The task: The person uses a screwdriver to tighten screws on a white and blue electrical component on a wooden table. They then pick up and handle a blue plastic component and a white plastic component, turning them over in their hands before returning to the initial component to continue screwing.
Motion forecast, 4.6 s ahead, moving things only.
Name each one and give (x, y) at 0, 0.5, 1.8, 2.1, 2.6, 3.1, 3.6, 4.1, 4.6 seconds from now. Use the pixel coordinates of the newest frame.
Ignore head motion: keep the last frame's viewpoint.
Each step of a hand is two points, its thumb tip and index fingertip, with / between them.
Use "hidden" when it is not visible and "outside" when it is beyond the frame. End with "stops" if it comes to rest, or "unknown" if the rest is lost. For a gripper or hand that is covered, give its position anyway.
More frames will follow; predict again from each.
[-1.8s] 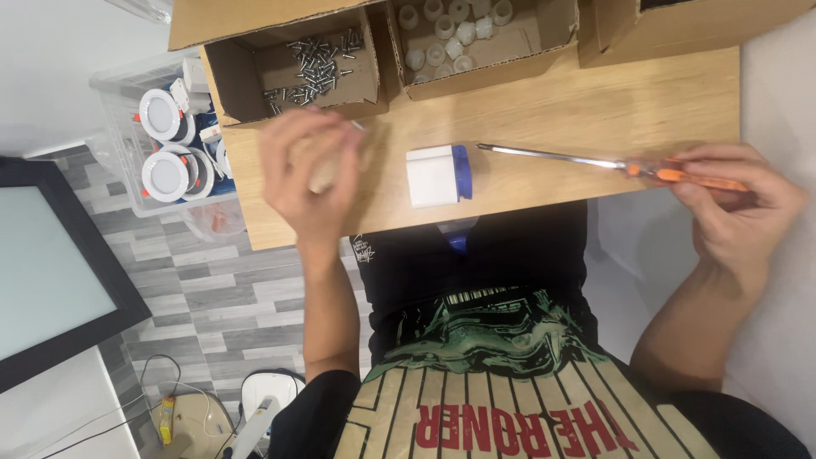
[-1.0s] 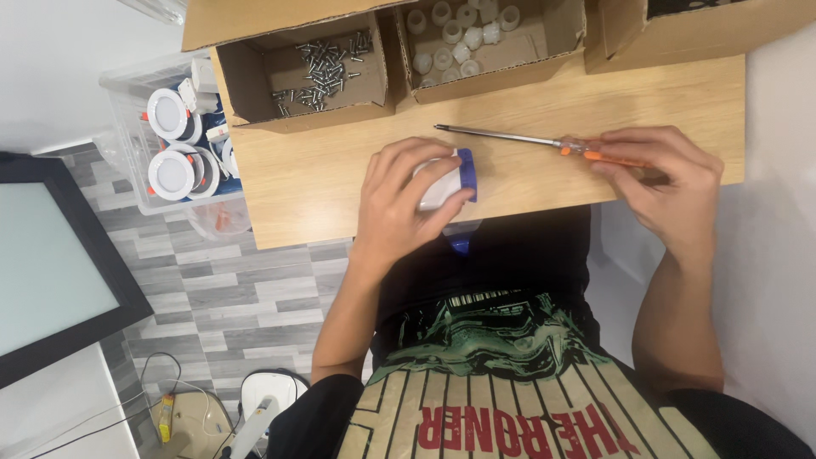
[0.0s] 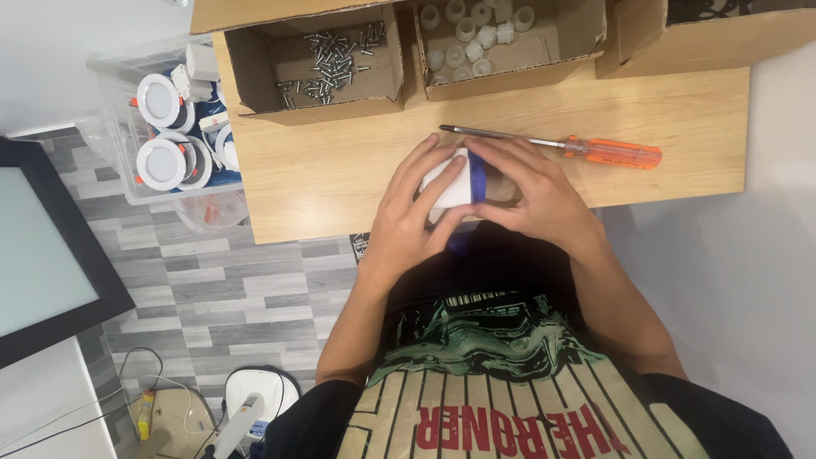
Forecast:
white plastic socket housing: (449, 180) (407, 174) stops
blue socket with flip lid: (478, 177) (515, 176) (477, 234) (477, 241) (405, 271) (435, 258) (451, 257) (450, 255) (445, 243)
black rubber gasket: hidden hidden hidden (498, 235) (681, 168) (699, 79) (673, 102) (797, 37) hidden
left hand: (480, 205)/(467, 158) (441, 207)/(411, 161) (455, 236)/(477, 205) (457, 246)/(474, 213) (377, 290)/(397, 241) (427, 284)/(425, 234) (440, 282)/(441, 235) (443, 284)/(443, 227) (437, 270)/(445, 213)
right hand: (461, 206)/(464, 142) (491, 212)/(521, 139) (496, 227)/(493, 218) (501, 228)/(499, 232) (792, 150)/(761, 175) (744, 56)/(750, 51) (649, 115)/(667, 91) (809, 33)/outside (546, 150)/(558, 122)

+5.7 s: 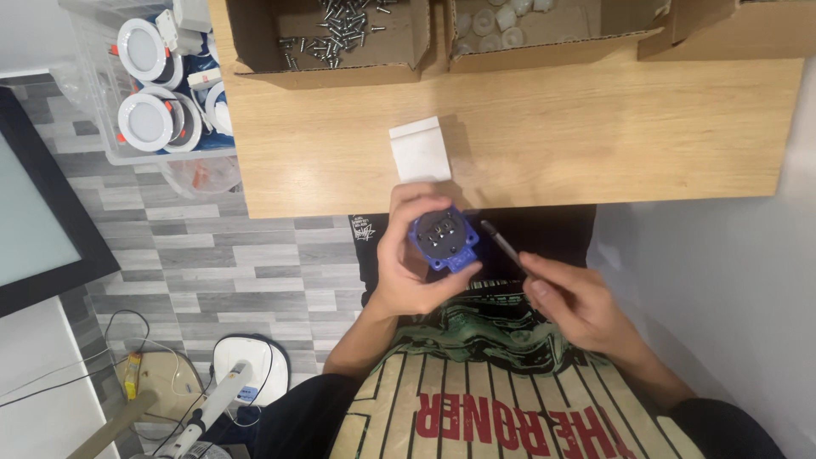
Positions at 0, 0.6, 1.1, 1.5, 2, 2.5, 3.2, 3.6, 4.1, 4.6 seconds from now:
orange-handled screwdriver: (525, 265) (498, 260) (498, 254) (498, 255) (493, 255) (485, 252) (480, 256) (472, 265) (568, 234) (559, 132)
blue socket with flip lid: (444, 237) (442, 232) (445, 230) (438, 227) (446, 229) (435, 226) (433, 231) (421, 243) (358, 290) (341, 348)
left hand: (478, 267)/(443, 202) (465, 229)/(456, 200) (453, 221)/(458, 199) (450, 220)/(447, 197) (454, 222)/(457, 199) (445, 221)/(446, 196) (441, 224)/(442, 203) (433, 233)/(429, 214) (369, 323)/(349, 245) (349, 388)/(335, 317)
right hand: (541, 289)/(522, 254) (525, 281)/(499, 258) (522, 274)/(497, 251) (529, 269)/(499, 254) (525, 269)/(492, 256) (518, 269)/(487, 252) (518, 268)/(482, 257) (502, 282)/(473, 270) (589, 251)/(572, 227) (564, 130)/(561, 133)

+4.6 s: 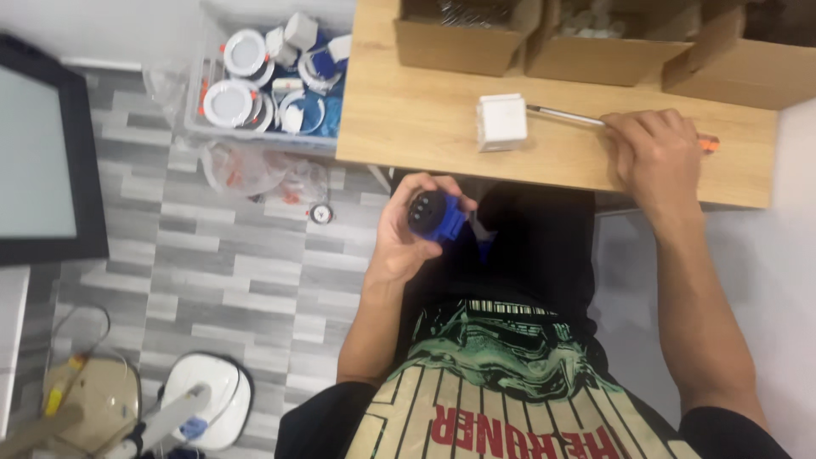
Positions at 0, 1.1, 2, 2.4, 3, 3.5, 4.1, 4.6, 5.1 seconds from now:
orange-handled screwdriver: (604, 124) (605, 108) (648, 89) stops
blue socket with flip lid: (436, 215) (464, 192) outside outside outside outside outside outside outside
left hand: (439, 248)/(433, 193) (435, 172)/(481, 153) outside outside outside outside outside outside outside
right hand: (609, 123)/(607, 123) (603, 107)/(604, 101) outside outside outside outside outside outside outside

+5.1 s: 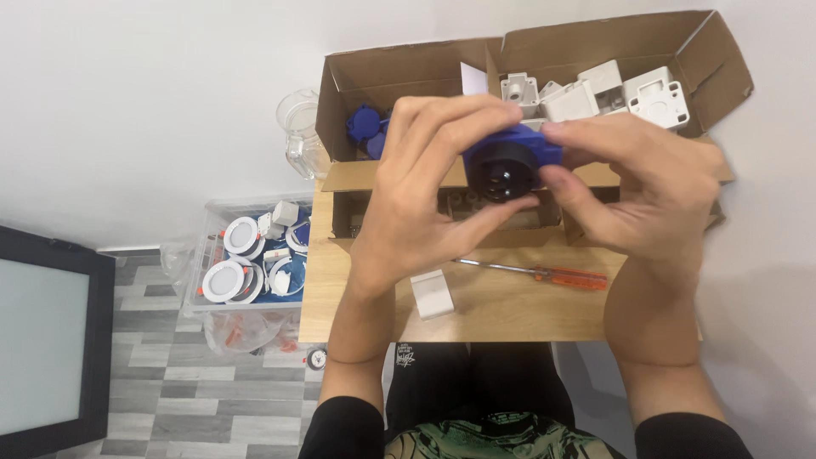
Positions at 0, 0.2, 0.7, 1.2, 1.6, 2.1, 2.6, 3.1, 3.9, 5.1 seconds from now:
white plastic socket housing: (432, 293) (432, 293) (432, 293) (432, 293) (432, 293) (432, 293) (432, 293) (432, 293) (427, 301) (568, 141)
blue socket with flip lid: (507, 163) (523, 154) (521, 155) (529, 147) (514, 132) (516, 138) (487, 137) (378, 95) hidden hidden
left hand: (543, 197)/(512, 114) (547, 233)/(508, 104) (518, 193)/(511, 116) (545, 212)/(506, 95) (520, 178)/(494, 97) (488, 155)/(509, 108) (490, 171)/(478, 100) (398, 117)/(375, 60) (423, 97)/(413, 74) (534, 179)/(550, 100)
right hand: (546, 156)/(555, 131) (567, 149)/(581, 132) (558, 191)/(572, 89) (556, 172)/(575, 112) (547, 188)/(578, 124) (526, 168)/(553, 101) (498, 165)/(530, 118) (430, 284)/(420, 258) (445, 316)/(421, 291) (546, 193)/(654, 119)

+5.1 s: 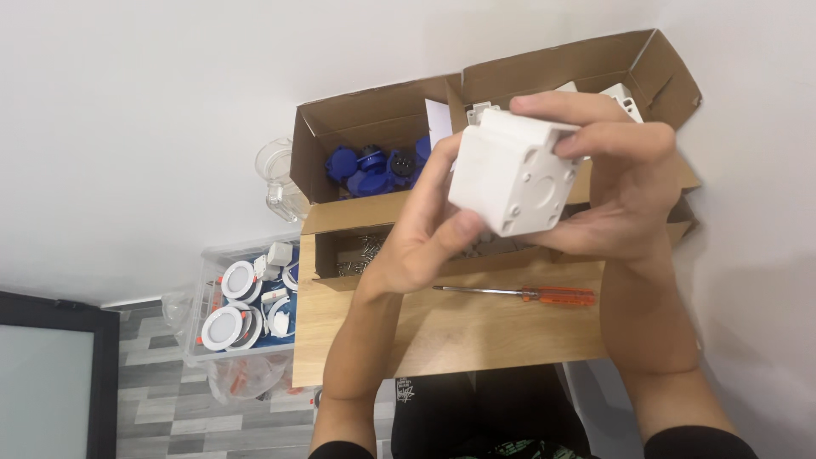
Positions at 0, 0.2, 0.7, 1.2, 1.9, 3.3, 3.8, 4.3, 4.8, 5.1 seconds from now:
white plastic socket housing: (513, 172) (504, 172) (460, 154) (466, 159) (485, 168) (487, 186) (492, 189) (483, 188) (483, 187) (489, 192)
left hand: (477, 214)/(490, 136) (478, 211)/(476, 125) (475, 209)/(408, 116) (481, 196)/(431, 149) (486, 190)/(461, 154) (465, 204)/(488, 163) (458, 208)/(487, 163) (454, 213)/(467, 160) (458, 211)/(460, 161) (484, 233)/(455, 159)
right hand: (496, 224)/(577, 150) (496, 214)/(572, 152) (533, 244)/(546, 136) (581, 206)/(548, 124) (556, 201)/(541, 115) (479, 231)/(471, 128) (476, 223)/(483, 130) (541, 194)/(496, 141) (548, 160)/(547, 156) (561, 184)/(535, 148)

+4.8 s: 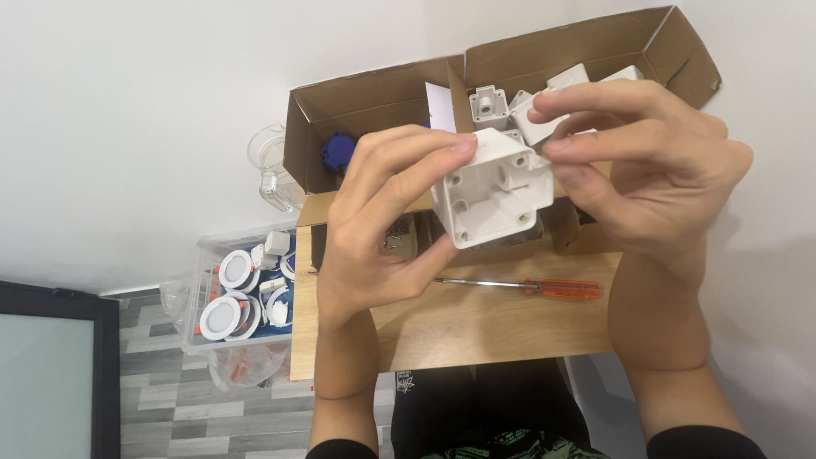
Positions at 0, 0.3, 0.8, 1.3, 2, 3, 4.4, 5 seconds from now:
white plastic socket housing: (492, 189) (498, 193) (494, 189) (497, 187) (514, 177) (511, 177) (511, 164) (505, 163)
left hand: (460, 207)/(463, 154) (488, 231)/(458, 151) (479, 218)/(451, 149) (480, 209)/(457, 154) (508, 205)/(501, 176) (504, 208)/(501, 183) (498, 193)/(496, 171) (493, 195)/(490, 169)
right hand: (559, 151)/(558, 147) (574, 179)/(545, 138) (552, 183)/(535, 134) (551, 186)/(537, 138) (512, 190)/(492, 140) (509, 206)/(492, 150) (490, 190)/(494, 140) (486, 186)/(490, 136)

